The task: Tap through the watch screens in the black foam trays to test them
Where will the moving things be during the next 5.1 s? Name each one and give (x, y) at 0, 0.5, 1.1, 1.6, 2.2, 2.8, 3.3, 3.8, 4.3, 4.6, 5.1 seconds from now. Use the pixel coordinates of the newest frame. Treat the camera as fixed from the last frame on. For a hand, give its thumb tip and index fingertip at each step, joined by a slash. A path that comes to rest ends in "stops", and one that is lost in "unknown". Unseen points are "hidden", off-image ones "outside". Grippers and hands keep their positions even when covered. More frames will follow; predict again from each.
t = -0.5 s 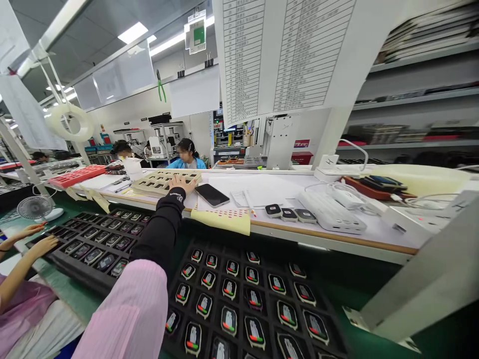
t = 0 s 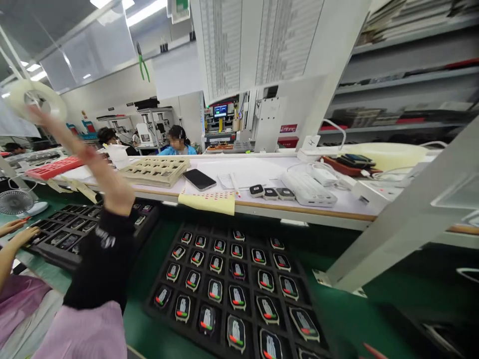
black foam tray of smartwatches: (227, 284) (227, 284) (220, 278) (217, 273) (224, 268) stops

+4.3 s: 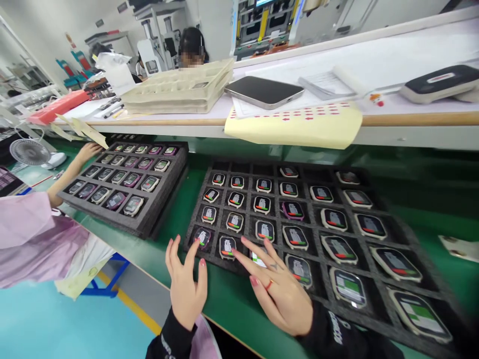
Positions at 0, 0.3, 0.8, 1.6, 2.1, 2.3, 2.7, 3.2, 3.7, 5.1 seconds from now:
left hand: (197, 260)/(198, 240) (194, 257)/(193, 237) (204, 231)/(203, 215) (209, 230)/(208, 213) (214, 257)/(218, 239) (223, 273)/(228, 254) (229, 272)/(230, 248) (228, 270)/(218, 247) (226, 269)/(221, 245) (224, 270)/(233, 256)
right hand: (252, 275)/(235, 249) (254, 266)/(238, 240) (238, 240)/(226, 221) (293, 251)/(282, 221) (296, 257)/(286, 227) (318, 261)/(307, 231) (368, 298)/(353, 263) (358, 313)/(333, 283) (349, 300)/(338, 277) (359, 274)/(349, 241)

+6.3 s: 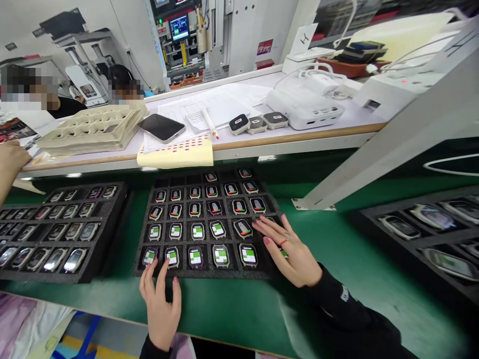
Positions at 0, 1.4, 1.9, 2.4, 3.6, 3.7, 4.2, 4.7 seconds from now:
black foam tray of smartwatches: (207, 220) (207, 220) (207, 220) (207, 220) (232, 252) stops
left hand: (172, 278)/(169, 261) (211, 302)/(224, 300) unknown
right hand: (266, 239)/(254, 221) (284, 214)/(267, 201) (275, 212)/(261, 199) (278, 211)/(269, 193) (329, 254)/(328, 229) (333, 259)/(340, 231) (299, 256)/(279, 233) (277, 254)/(258, 235)

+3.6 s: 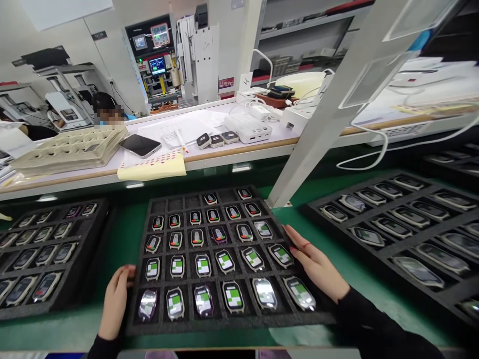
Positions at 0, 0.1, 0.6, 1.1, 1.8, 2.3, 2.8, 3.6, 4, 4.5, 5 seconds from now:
left hand: (129, 265)/(135, 265) (135, 245)/(140, 239) (150, 226)/(145, 217) (152, 230)/(145, 218) (153, 242)/(144, 216) (151, 247)/(146, 218) (154, 246)/(145, 218) (154, 237)/(148, 212) (152, 245)/(148, 216) (155, 225)/(147, 211) (153, 222)/(148, 211)
right hand: (290, 244)/(286, 223) (291, 247)/(291, 222) (263, 246)/(247, 230) (246, 248)/(231, 234) (208, 251)/(199, 244) (193, 254)/(186, 245) (179, 254)/(171, 244) (183, 251)/(177, 244) (190, 250)/(185, 249) (199, 245)/(201, 251) (197, 231)/(193, 225)

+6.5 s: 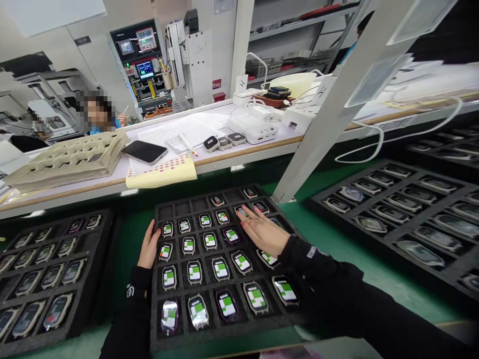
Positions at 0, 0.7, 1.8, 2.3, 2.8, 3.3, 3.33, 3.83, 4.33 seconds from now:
right hand: (241, 225)/(233, 220) (258, 220)/(250, 220) (264, 194)/(251, 187) (260, 198)/(250, 188) (249, 203)/(238, 196) (224, 206)/(215, 196) (223, 208)/(215, 197) (247, 208)/(241, 194) (306, 230)/(296, 214)

